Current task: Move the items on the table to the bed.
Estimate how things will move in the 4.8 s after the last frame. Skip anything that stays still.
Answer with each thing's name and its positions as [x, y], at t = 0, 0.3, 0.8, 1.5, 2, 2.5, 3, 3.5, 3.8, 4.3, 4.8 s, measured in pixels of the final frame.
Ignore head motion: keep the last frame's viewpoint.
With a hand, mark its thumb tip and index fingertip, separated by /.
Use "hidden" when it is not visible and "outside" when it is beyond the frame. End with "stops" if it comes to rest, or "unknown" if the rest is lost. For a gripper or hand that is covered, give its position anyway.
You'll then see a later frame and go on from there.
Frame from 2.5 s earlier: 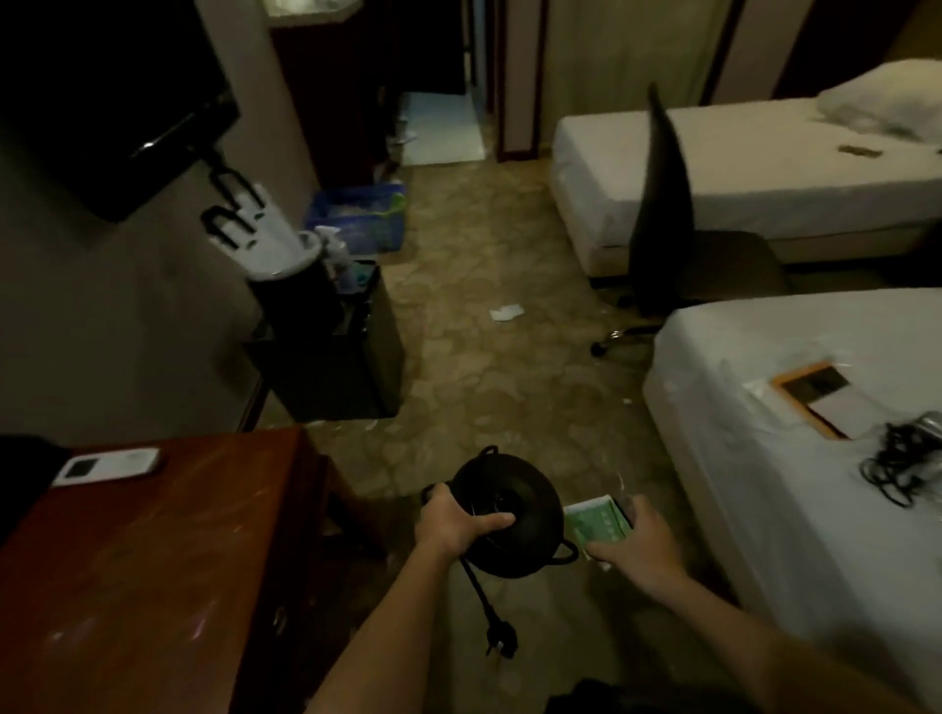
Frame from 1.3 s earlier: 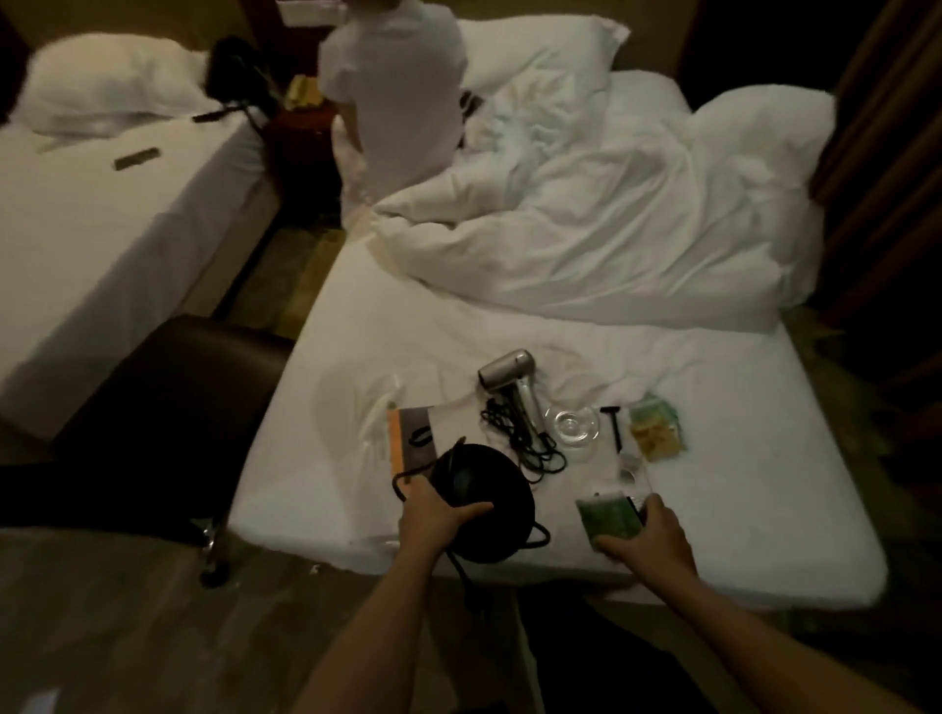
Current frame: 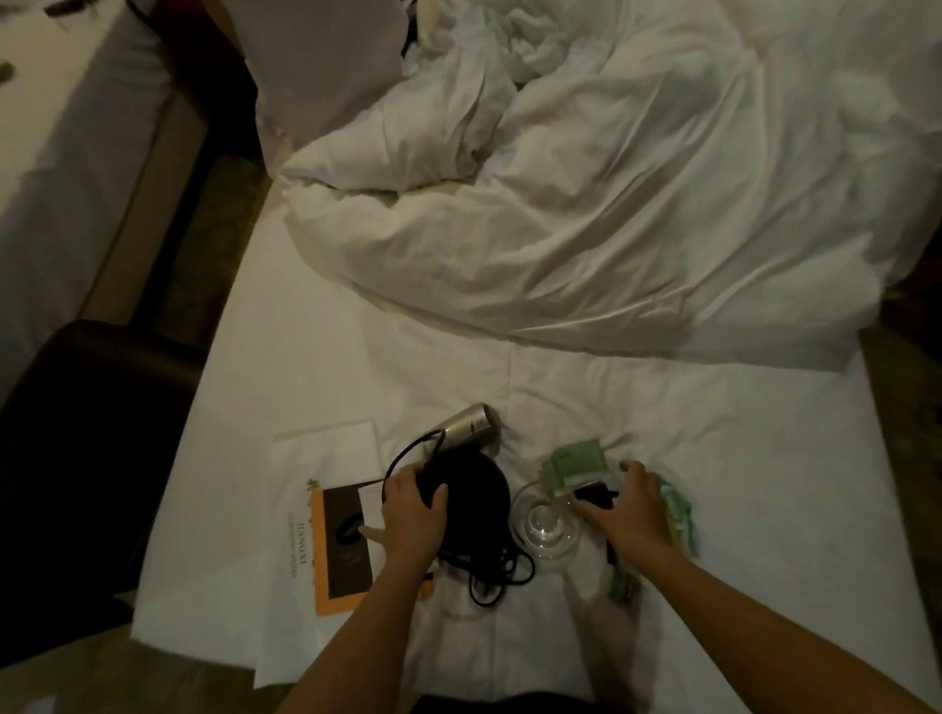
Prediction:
small green packet: [577, 465] [557, 461] stops
left hand: [440, 482]/[422, 469] [466, 486]/[447, 452] [500, 565]/[496, 534] outside unknown
right hand: [571, 500]/[617, 465] [585, 521]/[627, 488] [588, 641]/[625, 632] outside unknown

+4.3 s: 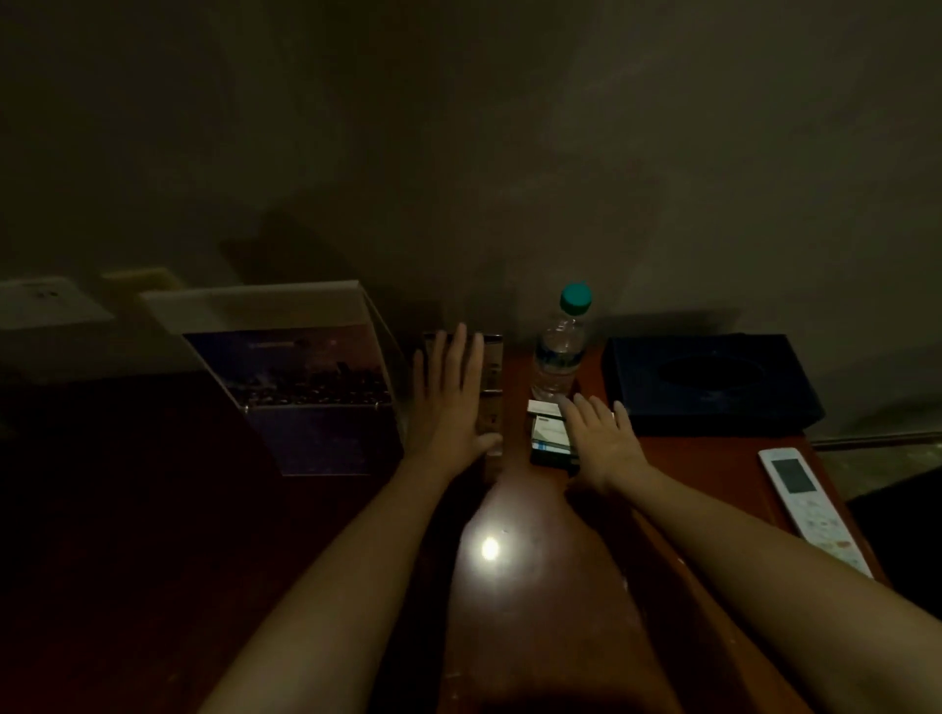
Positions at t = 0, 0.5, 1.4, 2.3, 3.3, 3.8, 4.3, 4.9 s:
small acrylic sign holders: [486, 386] [478, 402] [501, 529] outside hidden hidden hidden hidden
white and teal medicine box: [553, 436] [548, 444] [604, 549] outside hidden hidden hidden hidden
left hand: [505, 431]/[472, 329] [486, 402]/[477, 342] [529, 515]/[508, 448] outside unknown
right hand: [564, 479]/[560, 387] [559, 471]/[560, 407] [605, 588]/[621, 508] outside unknown

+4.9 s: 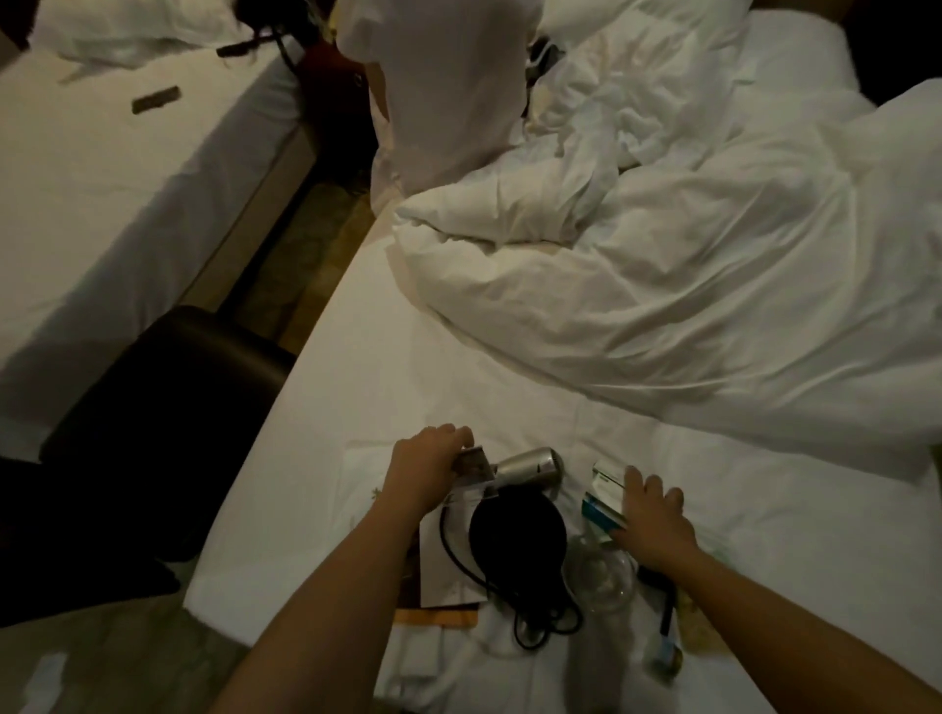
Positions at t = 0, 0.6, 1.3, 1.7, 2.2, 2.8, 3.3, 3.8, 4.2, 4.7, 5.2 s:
small acrylic sign holders: [468, 467] [401, 405] [401, 405] hidden hidden hidden hidden hidden hidden hidden hidden
white and teal medicine box: [605, 501] [607, 506] [612, 529] [612, 529] hidden hidden hidden hidden hidden hidden hidden
left hand: [459, 456]/[465, 438] [503, 462]/[506, 436] [564, 606]/[596, 577] outside unknown
right hand: [606, 526]/[629, 468] [614, 516]/[627, 476] [647, 700]/[707, 673] outside unknown

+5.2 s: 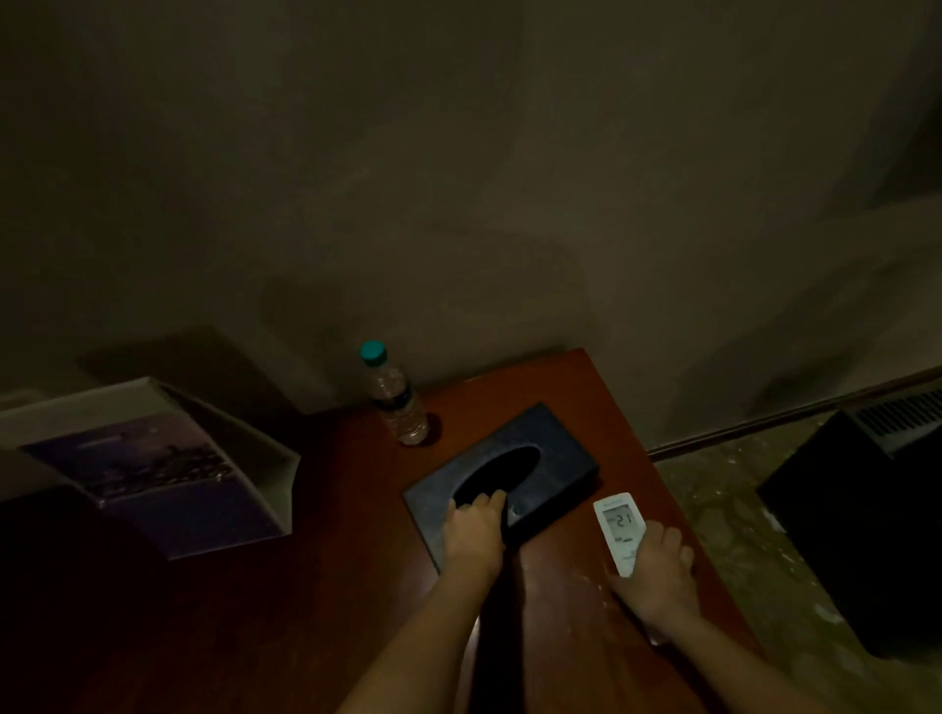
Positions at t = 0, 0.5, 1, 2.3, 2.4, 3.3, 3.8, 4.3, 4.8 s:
dark tissue box: [502, 483] [360, 585] [137, 696] [106, 678] [111, 682] outside outside outside hidden
white remote control: [623, 536] [512, 559] [297, 586] [265, 610] [273, 622] [422, 707] outside hidden hidden
purple cityscape display stand: [159, 471] [159, 471] [159, 471] [234, 491] [242, 499] [424, 586] outside hidden hidden
left hand: [493, 530]/[497, 486] [371, 649]/[357, 580] outside/[140, 687] outside/[108, 668] outside/[111, 676] outside outside outside unknown
right hand: [600, 565]/[643, 524] [505, 612]/[518, 546] [283, 642]/[289, 565] [249, 666]/[242, 597] [252, 687]/[246, 614] outside outside unknown

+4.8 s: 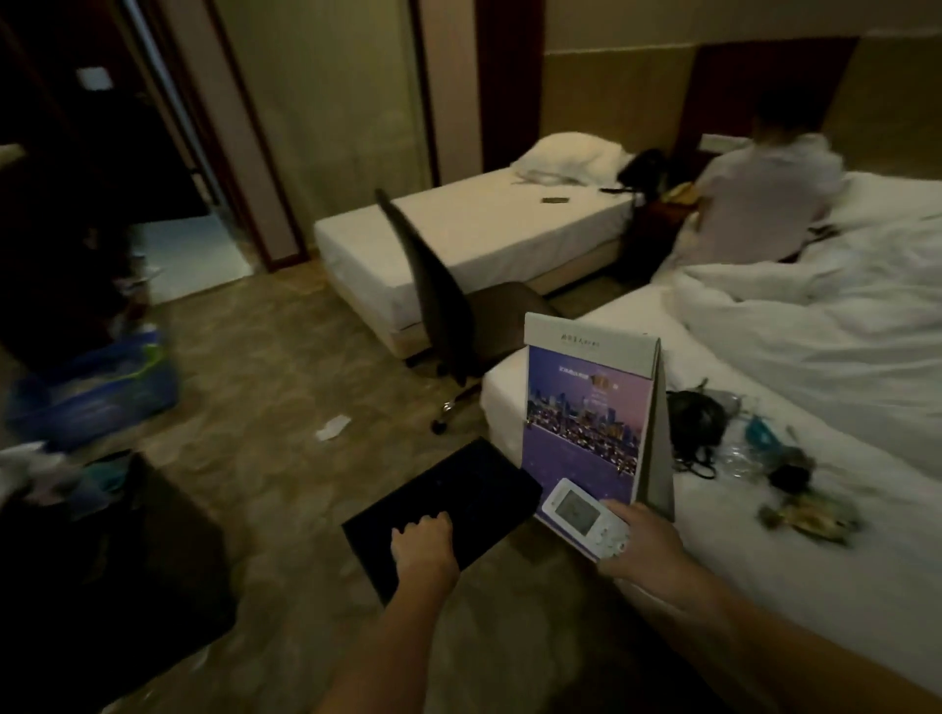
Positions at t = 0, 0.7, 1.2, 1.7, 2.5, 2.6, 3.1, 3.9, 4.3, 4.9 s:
dark tissue box: [443, 514] [654, 414] [708, 401] [720, 395] [754, 386] [753, 385] [736, 379] stops
white remote control: [586, 521] [791, 490] [868, 486] [855, 469] [839, 451] [838, 451] [835, 459] stops
purple cityscape display stand: [589, 427] [825, 427] [843, 467] [848, 493] [853, 509] stops
left hand: [443, 560]/[441, 521] [663, 416]/[665, 402] [721, 391]/[721, 385] [744, 384]/[742, 376] [770, 386]/[772, 371] [769, 385]/[772, 369] [800, 384]/[807, 369] outside outside unknown
right hand: [588, 568]/[588, 504] [785, 476]/[806, 451] [858, 452]/[883, 441] [855, 437]/[873, 431] [829, 410]/[872, 413] [827, 410]/[868, 413] [854, 412]/[891, 417] outside outside unknown

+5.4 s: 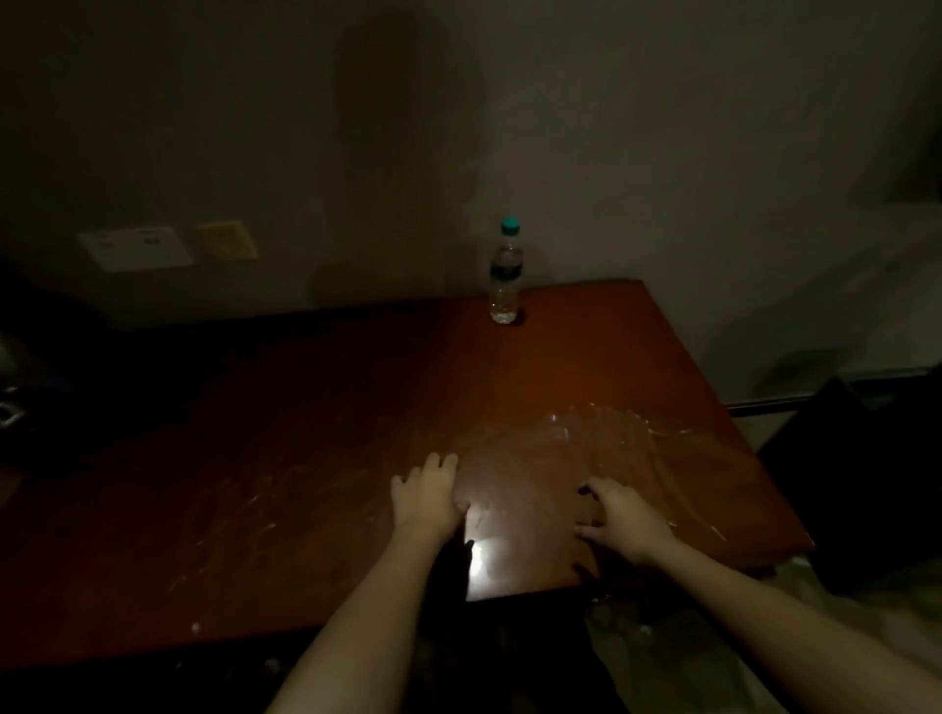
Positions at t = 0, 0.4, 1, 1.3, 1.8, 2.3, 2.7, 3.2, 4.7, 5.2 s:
water bottle with teal cap: [506, 272] [506, 272] [504, 265] [524, 288] [565, 364] [771, 558] outside hidden hidden hidden
left hand: [467, 495]/[454, 454] [521, 376]/[494, 349] [533, 260]/[490, 237] [539, 283]/[520, 256] [581, 362]/[558, 313] [815, 583]/[812, 503] outside unknown
right hand: [570, 527]/[575, 486] [589, 409]/[589, 388] [587, 366]/[591, 350] [588, 374]/[592, 359] [640, 431]/[660, 408] outside/[904, 710] outside unknown

